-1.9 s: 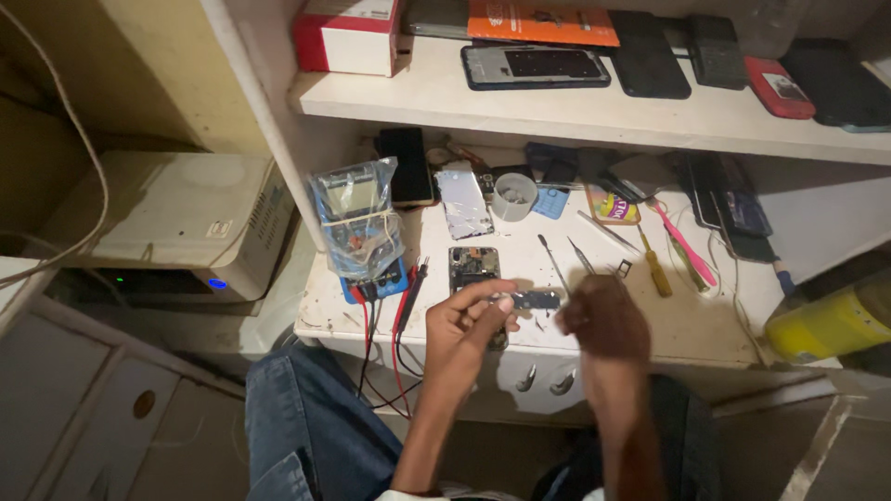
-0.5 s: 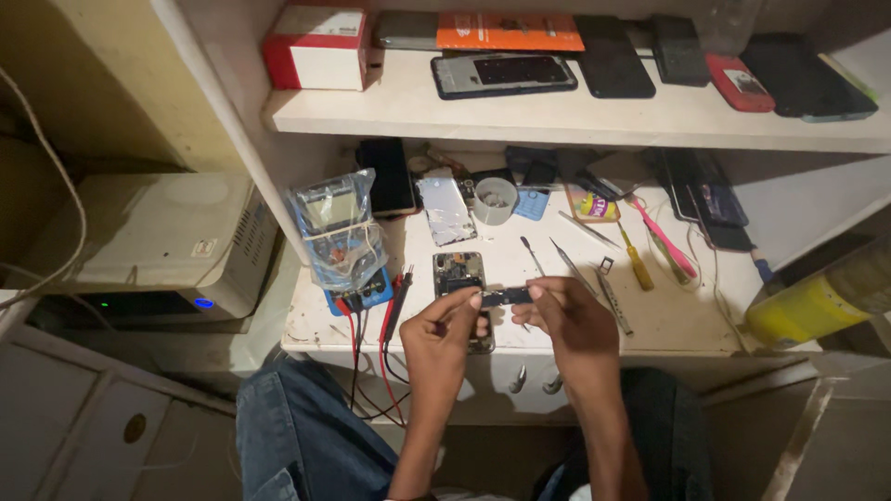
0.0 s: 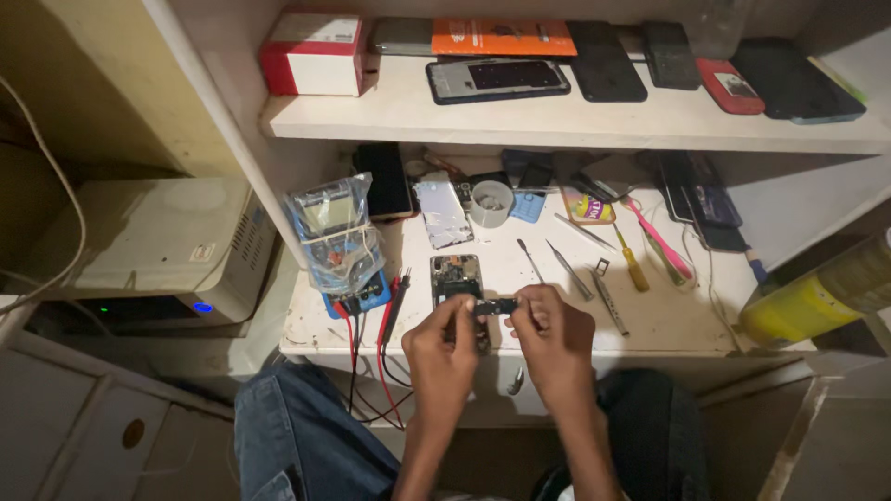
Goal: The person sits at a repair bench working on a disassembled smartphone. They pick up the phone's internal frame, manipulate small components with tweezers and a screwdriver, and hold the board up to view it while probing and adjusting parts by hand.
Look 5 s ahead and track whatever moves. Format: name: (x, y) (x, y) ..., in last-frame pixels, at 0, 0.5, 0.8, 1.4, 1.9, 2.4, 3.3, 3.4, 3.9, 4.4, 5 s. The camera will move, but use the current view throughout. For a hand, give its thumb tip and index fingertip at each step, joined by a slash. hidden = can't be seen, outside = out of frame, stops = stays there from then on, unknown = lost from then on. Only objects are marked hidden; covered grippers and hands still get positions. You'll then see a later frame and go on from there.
small black phone board: (496, 306) (491, 310) (493, 310) (489, 307) (488, 307) (498, 307) (490, 296) (494, 296) (502, 300) (429, 321) (435, 341)
curved-tip metal tweezers: (610, 303) (610, 303) (610, 303) (610, 303) (610, 303) (610, 303) (610, 303) (610, 303) (610, 303) (610, 303) (626, 259)
left hand: (468, 306)/(473, 297) (465, 305)/(467, 295) (468, 303)/(474, 295) (455, 300)/(461, 290) (463, 301)/(468, 291) (471, 309)/(471, 297) (454, 296)/(459, 284) (460, 298)/(466, 287) (469, 298)/(477, 289) (407, 298)/(421, 308) (420, 312)/(431, 302)
right hand: (519, 306)/(520, 299) (513, 311)/(512, 301) (514, 311)/(512, 305) (523, 295)/(511, 298) (513, 311)/(512, 310) (513, 308)/(527, 307) (522, 300)/(524, 294) (527, 298)/(528, 297) (537, 296)/(538, 290) (587, 299)/(584, 300) (610, 277)/(617, 276)

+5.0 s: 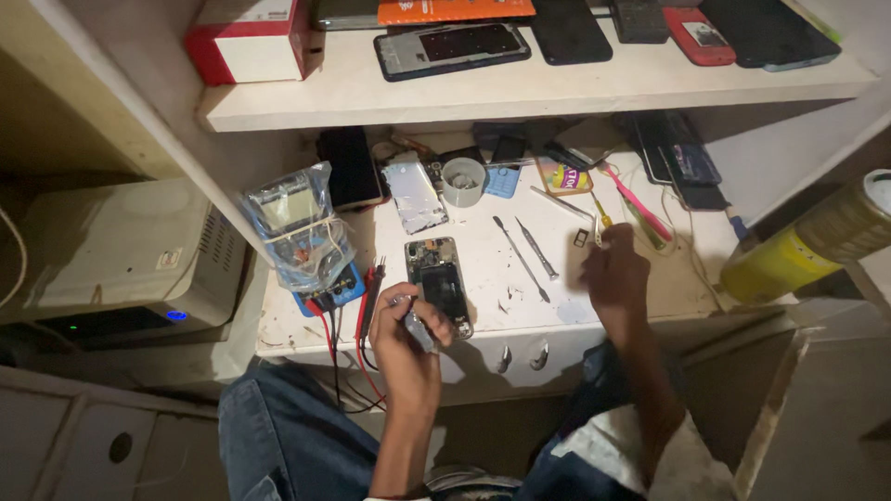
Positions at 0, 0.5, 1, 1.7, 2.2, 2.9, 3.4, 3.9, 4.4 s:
small black phone board: (419, 328) (437, 320) (437, 348) (461, 357) (460, 341) (452, 327) stops
curved-tip metal tweezers: (596, 234) (515, 350) (531, 459) (523, 477) (494, 448) (482, 419) (476, 413) (467, 410) (461, 418)
left hand: (401, 301)/(412, 290) (412, 285)/(433, 282) (374, 290)/(428, 300) (410, 280)/(461, 312) (408, 278)/(451, 303) (402, 279)/(440, 295) stops
right hand: (593, 247)/(601, 245) (569, 346)/(550, 339) (569, 443)/(552, 398) (572, 459)/(560, 414) (565, 419)/(558, 391) (553, 393)/(540, 372) (557, 385)/(539, 369) stops

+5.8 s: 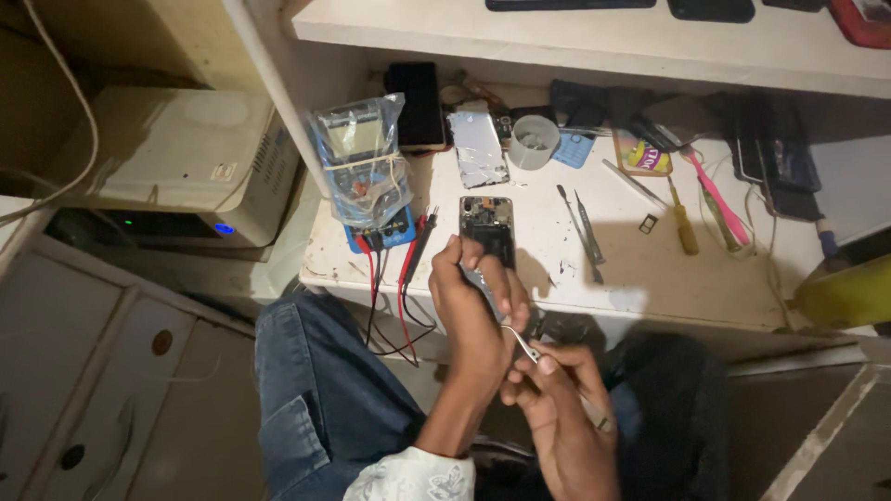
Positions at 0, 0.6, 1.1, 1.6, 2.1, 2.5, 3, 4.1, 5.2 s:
small black phone board: (486, 291) (500, 293) (515, 303) (504, 289) (484, 278) (497, 272) (537, 253) (521, 238) (523, 238)
curved-tip metal tweezers: (557, 376) (598, 376) (574, 347) (605, 339) (601, 323) (597, 308) (601, 292) hidden (637, 238)
left hand: (446, 238)/(475, 259) (456, 230)/(495, 259) (489, 245)/(519, 283) (463, 239)/(508, 264) (435, 225)/(459, 254) (433, 224)/(471, 247) (517, 240)/(523, 233) (494, 237)/(503, 224) (492, 238)/(504, 221)
right hand: (549, 365)/(538, 356) (557, 353)/(550, 341) (532, 322)/(532, 322) (560, 293)/(550, 300) (634, 262)/(633, 259) (534, 287)/(529, 298) (565, 266)/(559, 264) (613, 268)/(639, 264) (546, 242)/(552, 231)

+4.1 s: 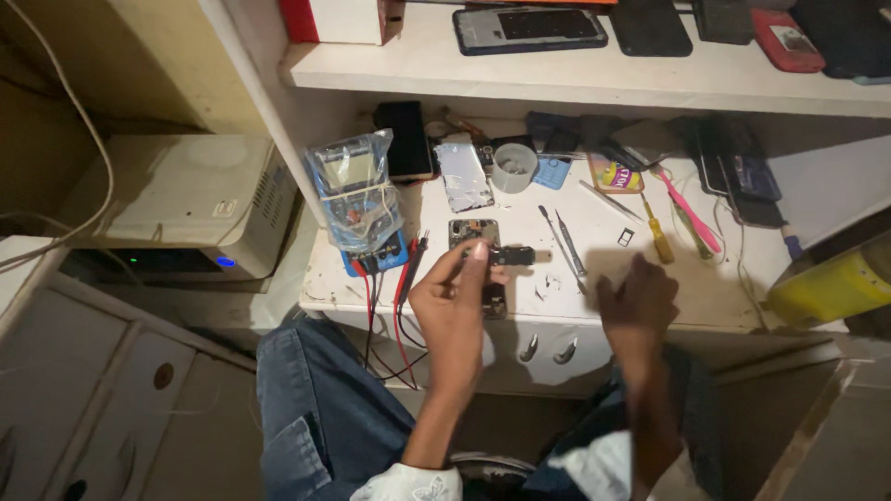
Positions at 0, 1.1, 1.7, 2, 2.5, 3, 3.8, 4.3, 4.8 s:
small black phone board: (508, 255) (509, 254) (526, 266) (517, 264) (522, 271) (534, 267) (530, 261) stops
left hand: (482, 255)/(490, 243) (481, 256)/(491, 240) (503, 268)/(506, 253) (495, 267)/(499, 255) (504, 279)/(506, 265) (507, 269)/(516, 254) (493, 261)/(507, 250) (489, 261)/(503, 245) (496, 264)/(504, 245)
right hand: (601, 282)/(625, 277) (531, 257)/(536, 247) (555, 268)/(554, 261) (542, 262)/(544, 258) (534, 271)/(549, 275) (567, 258)/(561, 265) (574, 265)/(575, 249) (556, 268)/(542, 256) (556, 256)/(552, 249)

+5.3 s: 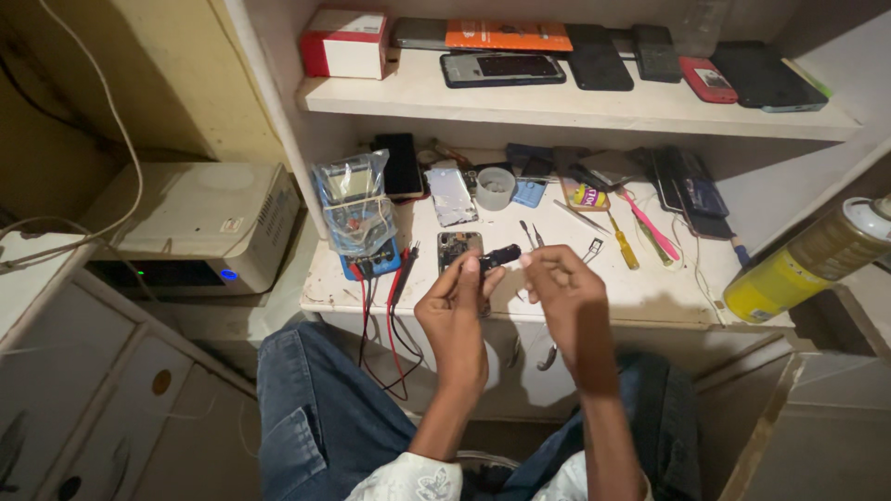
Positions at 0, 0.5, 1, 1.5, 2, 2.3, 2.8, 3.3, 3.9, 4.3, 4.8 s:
small black phone board: (498, 257) (495, 266) (500, 269) (495, 263) (493, 266) (498, 274) (496, 280) stops
left hand: (470, 264)/(478, 249) (478, 277)/(482, 264) (488, 279)/(485, 265) (473, 270)/(476, 258) (467, 268)/(475, 261) (477, 272)/(483, 265) stops
right hand: (526, 265)/(522, 267) (515, 269)/(512, 267) (514, 271)/(518, 268) (562, 274)/(555, 269) (549, 268)/(540, 257) (517, 271)/(514, 267) (514, 279)/(508, 276) (510, 281)/(506, 279) (512, 285)/(499, 286) (522, 277)/(506, 281) (510, 284)/(501, 284)

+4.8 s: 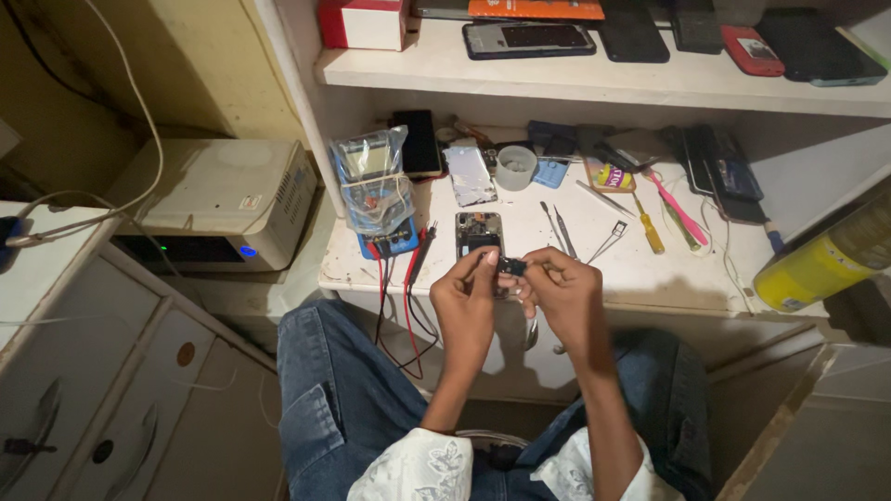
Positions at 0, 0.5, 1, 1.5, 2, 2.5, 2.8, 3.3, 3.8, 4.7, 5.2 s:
small black phone board: (511, 266) (507, 264) (515, 265) (507, 260) (495, 257) (489, 263) (489, 265) (493, 253) (502, 255) (513, 255) (513, 254)
left hand: (492, 258)/(503, 252) (490, 256)/(498, 249) (495, 256)/(505, 249) (489, 253)/(496, 247) (477, 249)/(488, 247) (472, 249)/(481, 248) (471, 252)/(482, 250) (469, 245)/(480, 238) (484, 250)/(490, 243) (496, 251)/(503, 243) (495, 249)/(504, 240)
right hand: (528, 266)/(519, 267) (528, 265)/(518, 268) (540, 264)/(524, 265) (528, 263)/(523, 256) (519, 263)/(514, 249) (513, 270)/(511, 259) (511, 275)/(510, 263) (535, 262)/(523, 249) (530, 254)/(519, 257) (536, 254)/(526, 253) (539, 250)/(526, 252)

